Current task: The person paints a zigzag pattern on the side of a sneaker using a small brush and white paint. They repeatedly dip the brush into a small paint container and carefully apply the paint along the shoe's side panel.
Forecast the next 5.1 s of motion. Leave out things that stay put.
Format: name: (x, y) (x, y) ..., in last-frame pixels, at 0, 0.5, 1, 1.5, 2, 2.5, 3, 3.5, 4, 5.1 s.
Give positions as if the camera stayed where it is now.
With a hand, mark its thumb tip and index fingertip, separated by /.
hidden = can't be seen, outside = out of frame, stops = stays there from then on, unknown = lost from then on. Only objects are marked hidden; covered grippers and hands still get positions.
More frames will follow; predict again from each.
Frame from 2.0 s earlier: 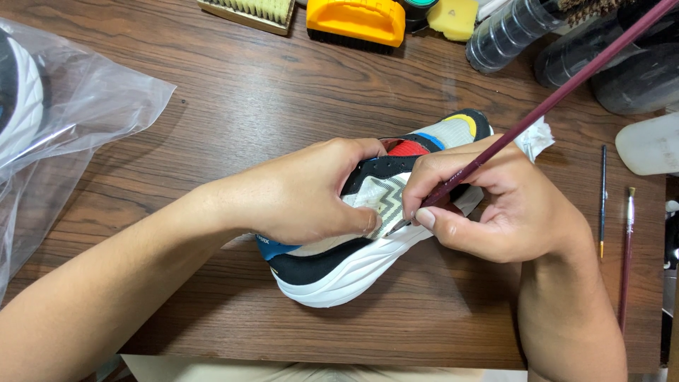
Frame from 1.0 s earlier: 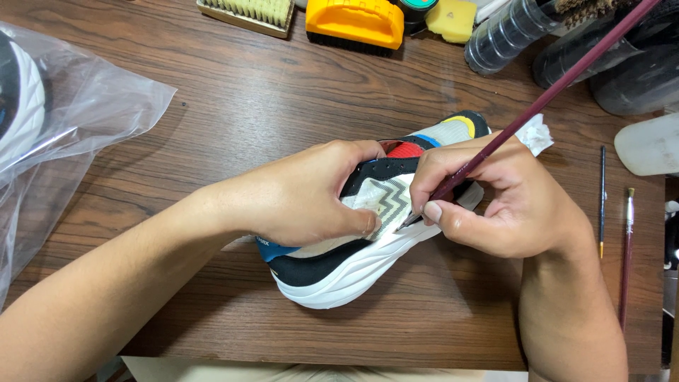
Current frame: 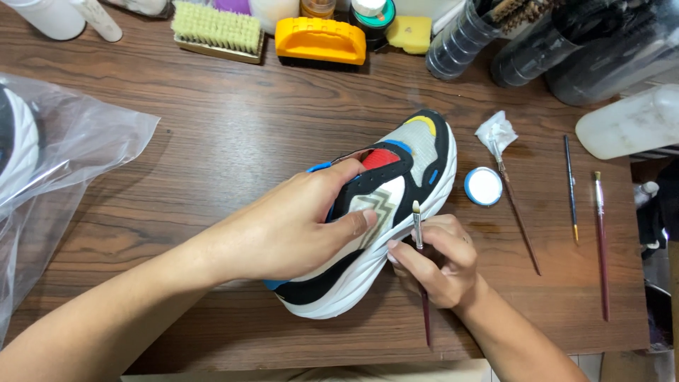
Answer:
multicolored sneaker: (371, 212) (370, 193) (373, 192) (373, 194) (371, 193) stops
long maroon paintbrush: (423, 276) (607, 267) (601, 232) (601, 223) (609, 230) (591, 245) (513, 250) (509, 247) stops
left hand: (377, 212)/(387, 180) (372, 180)/(385, 169) (372, 179)/(373, 180) (370, 181)/(368, 185) (367, 181)/(367, 184) (373, 181)/(379, 180) (366, 196)/(376, 180) (365, 192)/(369, 184) (365, 192)/(367, 185) (363, 196)/(359, 191)
right hand: (397, 248)/(395, 241) (575, 199)/(592, 198) (525, 199)/(524, 202) (527, 191)/(522, 205) (534, 194)/(530, 207) (502, 211)/(522, 205) (431, 221)/(445, 218) (424, 219)/(439, 220) (421, 219)/(434, 220) (424, 214)/(438, 216)

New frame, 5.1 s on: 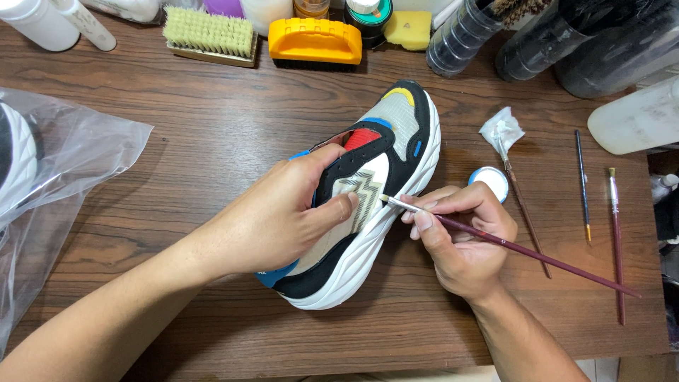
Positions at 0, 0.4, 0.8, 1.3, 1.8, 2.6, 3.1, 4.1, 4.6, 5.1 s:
right hand: (419, 213)/(434, 215) (418, 214)/(433, 218) (420, 213)/(435, 214) (416, 218)/(431, 221) (415, 224)/(430, 225) (415, 223)/(434, 224) (415, 224)/(434, 226) (413, 227)/(430, 230) (412, 230)/(430, 230) (417, 223)/(434, 227)

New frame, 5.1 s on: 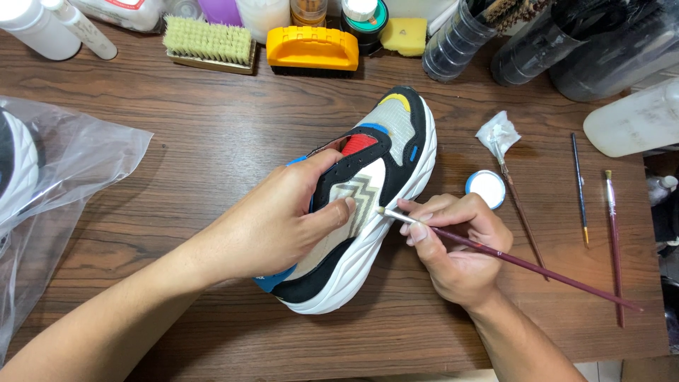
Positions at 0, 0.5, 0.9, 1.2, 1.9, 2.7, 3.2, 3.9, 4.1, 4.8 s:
multicolored sneaker: (356, 199) (357, 200) (357, 200) (357, 200) (357, 200) (357, 201) (356, 201) (354, 202) (358, 201) (334, 177)
long maroon paintbrush: (509, 259) (510, 261) (508, 259) (509, 266) (513, 268) (515, 273) (509, 271) (511, 271) (537, 285) (469, 305)
left hand: (354, 200)/(356, 192) (354, 199)/(352, 193) (352, 199)/(348, 194) (354, 200)/(350, 195) (353, 200)/(352, 194) (352, 200)/(360, 187) (352, 200)/(362, 186) (352, 199)/(363, 185) (357, 201)/(367, 184) (369, 232)/(350, 183)
right hand: (414, 226)/(430, 229) (414, 226)/(430, 229) (415, 224)/(430, 225) (412, 228)/(431, 230) (415, 231)/(432, 234) (416, 233)/(432, 234) (409, 232)/(429, 237) (418, 231)/(435, 233) (469, 234)/(488, 227) (419, 264)/(440, 264)

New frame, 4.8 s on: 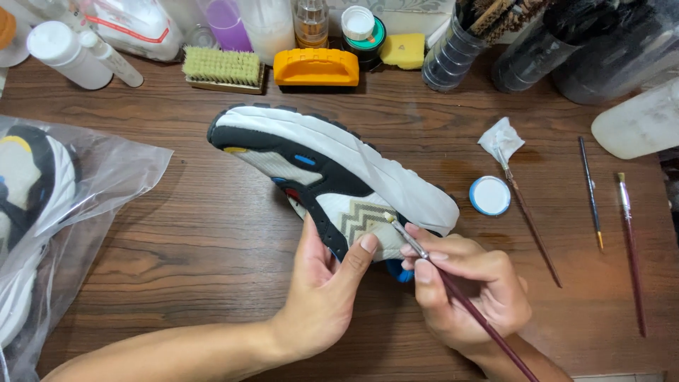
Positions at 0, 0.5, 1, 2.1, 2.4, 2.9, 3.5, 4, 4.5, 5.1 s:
multicolored sneaker: (337, 186) (333, 193) (331, 194) (399, 226) (403, 220) (399, 224) (398, 222) (398, 223) (398, 223) (402, 214)
long maroon paintbrush: (469, 306) (450, 299) (453, 298) (621, 282) (616, 279) (620, 273) (610, 265) (608, 264) (608, 264) (629, 284)
left hand: (371, 236)/(354, 191) (368, 242)/(351, 205) (367, 244)/(352, 210) (382, 213)/(408, 199) (387, 226)/(403, 206) (396, 234)/(410, 220) (396, 234)/(409, 218) (396, 234)/(407, 216) (397, 234)/(408, 216) (378, 206)/(402, 184)
right hand: (419, 266)/(440, 266) (400, 249)/(411, 256) (399, 243)/(412, 251) (550, 229)/(554, 227) (548, 227)/(553, 226) (547, 225)/(555, 228) (541, 223)/(546, 224) (539, 222)/(543, 224) (539, 222)/(543, 223) (558, 224)/(567, 227)

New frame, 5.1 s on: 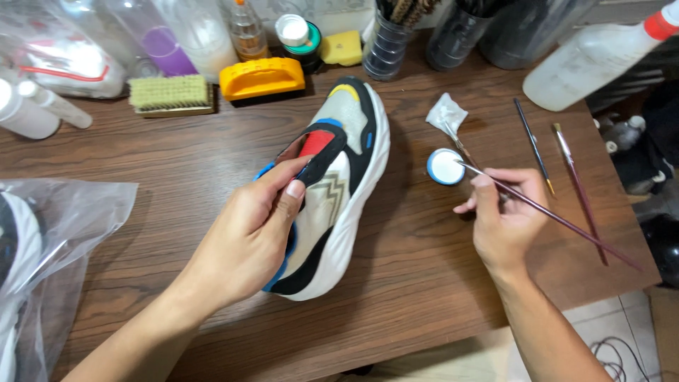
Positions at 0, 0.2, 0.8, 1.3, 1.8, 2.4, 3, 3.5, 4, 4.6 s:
multicolored sneaker: (329, 189) (337, 175) (340, 179) (335, 176) (330, 177) (329, 176) stops
long maroon paintbrush: (547, 213) (552, 217) (424, 262) (403, 267) (402, 270) (401, 271) (401, 271) (400, 273) (390, 278) (391, 276)
left hand: (302, 185)/(327, 162) (299, 176)/(325, 166) (311, 191)/(302, 212) (301, 191)/(303, 219) (297, 193)/(311, 219) (295, 192)/(302, 223) (298, 191)/(295, 225) (299, 191)/(294, 225) (296, 193)/(302, 222) (299, 195)/(304, 224)
right hand: (483, 174)/(491, 176) (499, 181)/(525, 181) (398, 250)/(400, 233) (371, 255)/(375, 245) (366, 251)/(372, 245) (362, 251)/(371, 246) (362, 250)/(368, 245) (365, 253)/(370, 248) (365, 267)/(368, 253) (355, 254)/(372, 248)

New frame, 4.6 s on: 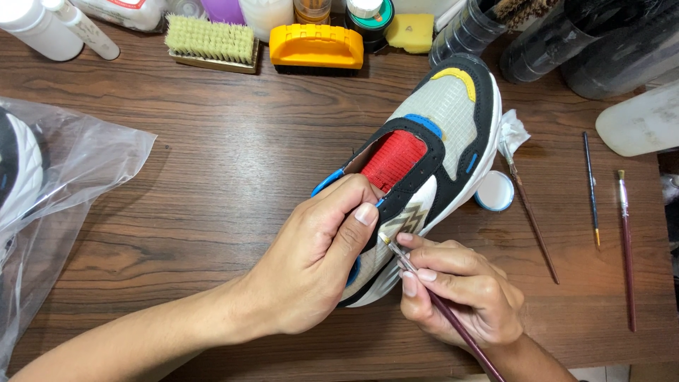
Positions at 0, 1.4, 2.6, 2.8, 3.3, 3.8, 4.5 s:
long maroon paintbrush: (446, 312) (443, 312) (443, 311) (442, 313) (442, 312) (444, 316) (646, 278)
right hand: (405, 275)/(428, 275) (404, 272)/(425, 277) (404, 272)/(426, 277) (407, 277)/(425, 280) (405, 276)/(430, 284) (413, 284)/(435, 289) (570, 200)/(570, 195)

